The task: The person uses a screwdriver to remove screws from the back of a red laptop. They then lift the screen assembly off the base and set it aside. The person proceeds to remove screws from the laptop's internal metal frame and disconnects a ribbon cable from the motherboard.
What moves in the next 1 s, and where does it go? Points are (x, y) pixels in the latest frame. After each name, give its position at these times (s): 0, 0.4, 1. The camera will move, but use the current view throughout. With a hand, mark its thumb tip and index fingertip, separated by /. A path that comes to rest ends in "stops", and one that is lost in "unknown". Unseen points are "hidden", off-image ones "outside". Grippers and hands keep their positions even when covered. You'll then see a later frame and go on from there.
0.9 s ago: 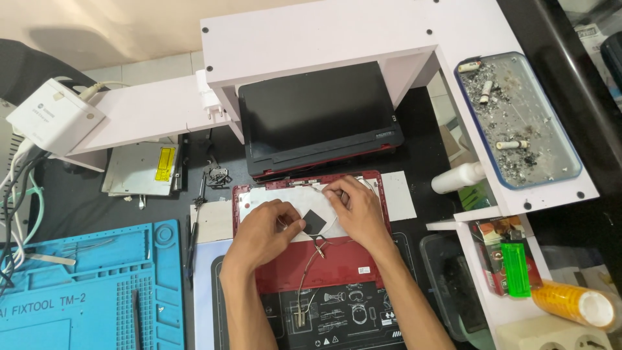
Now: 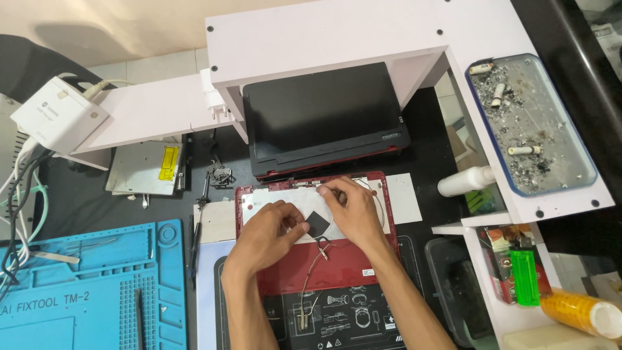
left hand: (307, 229)/(299, 227) (306, 226)/(299, 227) (299, 216)/(293, 201)
right hand: (323, 190)/(323, 190) (323, 189)/(313, 183) (318, 205)/(305, 201)

